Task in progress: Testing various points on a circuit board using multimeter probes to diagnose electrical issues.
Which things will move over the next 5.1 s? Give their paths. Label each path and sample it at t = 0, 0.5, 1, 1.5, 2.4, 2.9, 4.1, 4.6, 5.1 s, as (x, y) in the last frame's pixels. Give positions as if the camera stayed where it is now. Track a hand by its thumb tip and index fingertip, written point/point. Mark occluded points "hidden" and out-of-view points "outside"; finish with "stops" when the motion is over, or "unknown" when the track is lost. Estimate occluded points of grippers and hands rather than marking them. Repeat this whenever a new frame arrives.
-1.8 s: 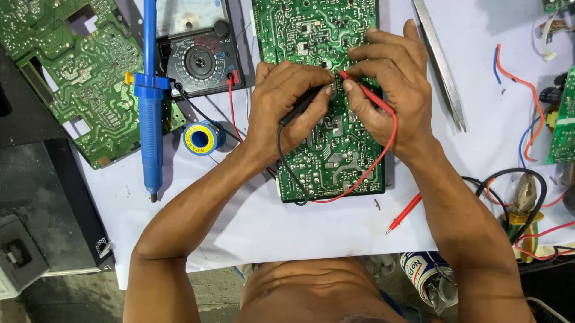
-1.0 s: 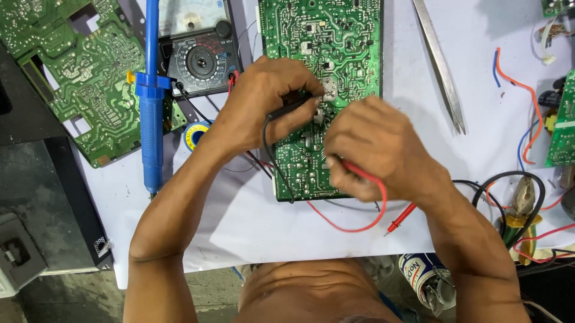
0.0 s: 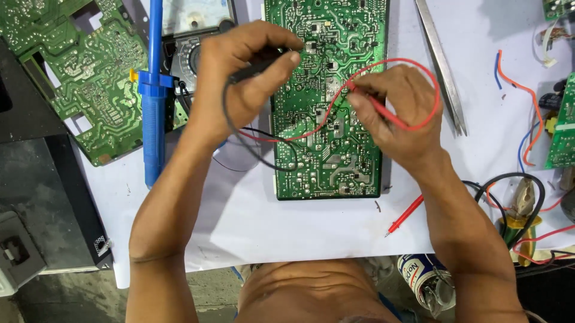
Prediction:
red multimeter probe with red lead: (376, 105) (443, 75) (375, 86) stops
black multimeter probe: (254, 69) (290, 85) (286, 94) (298, 95) stops
left hand: (296, 54)/(301, 49) (315, 72)/(319, 70) (317, 73)/(322, 70) (328, 80)/(332, 78) (327, 79)/(331, 79) (330, 81)/(333, 77) stops
right hand: (350, 97)/(359, 89) (442, 61)/(418, 70) (356, 79)/(359, 61) (349, 80)/(352, 70) (352, 79)/(353, 75) (352, 77)/(352, 73) (351, 80)/(353, 75) (350, 79)/(352, 73) (350, 77)/(352, 70)

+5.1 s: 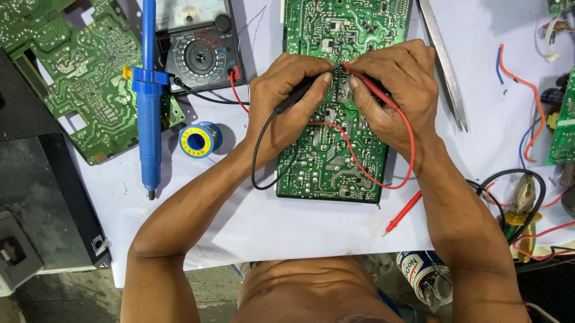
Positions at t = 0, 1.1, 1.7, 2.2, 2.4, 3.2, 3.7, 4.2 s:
red multimeter probe with red lead: (371, 86) (368, 96) (367, 100) (367, 100) (366, 100) (362, 106) (368, 100) (374, 85)
black multimeter probe: (296, 94) (288, 96) (284, 94) (284, 95) (287, 96) (284, 89) (291, 93) (271, 62)
left hand: (329, 77)/(332, 71) (315, 78)/(316, 80) (313, 77)/(315, 79) (313, 79)/(314, 81) (313, 81)/(313, 83) (317, 79)/(317, 81) (321, 83)/(319, 86) (302, 41)/(300, 24)
right hand: (348, 73)/(350, 65) (341, 81)/(343, 81) (341, 85)/(343, 87) (340, 85)/(341, 87) (339, 87)/(341, 88) (337, 88)/(340, 86) (340, 85)/(344, 85) (348, 71)/(353, 67)

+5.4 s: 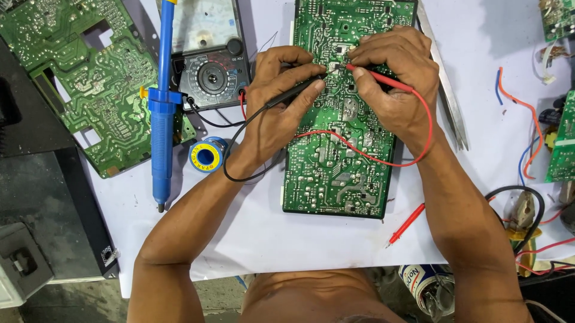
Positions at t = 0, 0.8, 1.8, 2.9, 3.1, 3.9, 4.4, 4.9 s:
red multimeter probe with red lead: (379, 78) (380, 80) (366, 76) (364, 73) (362, 73) (370, 80) (363, 80) (360, 78)
left hand: (320, 82)/(324, 68) (321, 84)/(323, 68) (318, 74)/(318, 58) (319, 71)/(319, 51) (321, 70)/(322, 50) (318, 75)/(319, 60) (311, 73)/(313, 65) (315, 75)/(317, 63)
right hand: (355, 65)/(354, 65) (356, 66)/(355, 67) (344, 66)/(342, 57) (343, 66)/(345, 49) (342, 67)/(341, 48) (348, 69)/(350, 60) (338, 72)/(340, 59) (337, 74)/(337, 56)

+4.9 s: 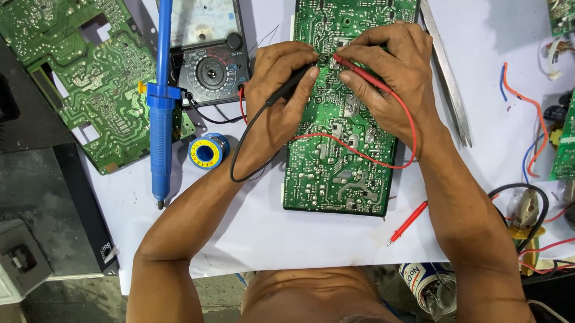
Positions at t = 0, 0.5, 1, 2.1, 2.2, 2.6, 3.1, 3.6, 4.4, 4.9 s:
red multimeter probe with red lead: (362, 74) (366, 72) (365, 71) (367, 81) (365, 81) (367, 80) (367, 82) (365, 86) (365, 80) (396, 72)
black multimeter probe: (289, 85) (288, 85) (291, 83) (279, 88) (279, 88) (278, 88) (282, 87) (278, 87) (277, 89) (290, 85)
left hand: (316, 70)/(318, 58) (315, 69)/(317, 55) (316, 68)/(318, 52) (308, 71)/(312, 69) (308, 71)/(312, 69) (306, 72)/(308, 72) (313, 73)/(314, 67) (307, 70)/(311, 71) (305, 71)/(308, 73) (323, 76)/(326, 65)
right hand: (339, 69)/(338, 52) (345, 64)/(343, 52) (344, 62)/(343, 50) (343, 74)/(342, 62) (340, 73)/(339, 63) (343, 72)/(345, 62) (342, 74)/(342, 68) (339, 80)/(339, 70) (341, 73)/(344, 66) (378, 61)/(373, 60)

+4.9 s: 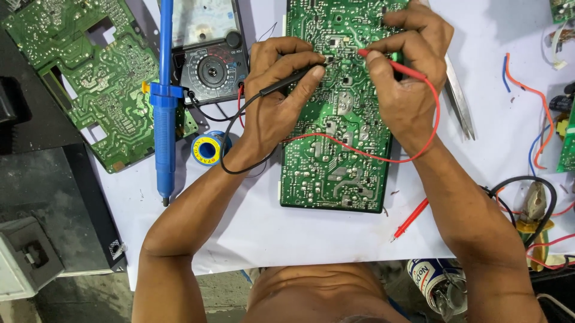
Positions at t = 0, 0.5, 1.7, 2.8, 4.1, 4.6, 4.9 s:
red multimeter probe with red lead: (393, 66) (378, 76) (374, 78) (370, 72) (370, 77) (370, 78) (378, 72)
left hand: (320, 71)/(322, 60) (318, 72)/(320, 64) (322, 74)/(323, 59) (318, 68)/(320, 55) (317, 70)/(320, 63) (314, 71)/(316, 70) (316, 71)/(319, 64)
right hand: (375, 55)/(370, 53) (357, 67)/(354, 66) (351, 62)/(352, 60) (347, 59)/(347, 51) (343, 65)/(344, 61) (345, 66)/(344, 66) (356, 57)/(354, 53)

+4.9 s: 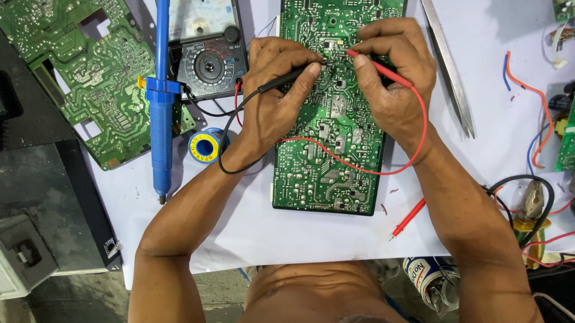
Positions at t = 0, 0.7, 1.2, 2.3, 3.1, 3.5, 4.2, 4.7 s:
red multimeter probe with red lead: (381, 69) (392, 66) (391, 66) (385, 67) (385, 66) (389, 67) (387, 68) (405, 54)
black multimeter probe: (285, 79) (292, 77) (294, 82) (290, 80) (295, 79) (294, 81) (300, 82) (303, 82)
left hand: (318, 67)/(320, 60) (324, 70)/(327, 58) (325, 72)/(330, 60) (323, 70)/(325, 56) (324, 69)/(327, 51) (327, 72)/(330, 54) (329, 73)/(333, 55) (334, 73)/(333, 55)
right hand: (358, 53)/(356, 49) (370, 60)/(367, 58) (367, 57)/(362, 57) (360, 54)/(360, 55) (362, 52)/(359, 49) (367, 53)/(364, 53) (368, 53)/(362, 53) (387, 38)/(380, 38)

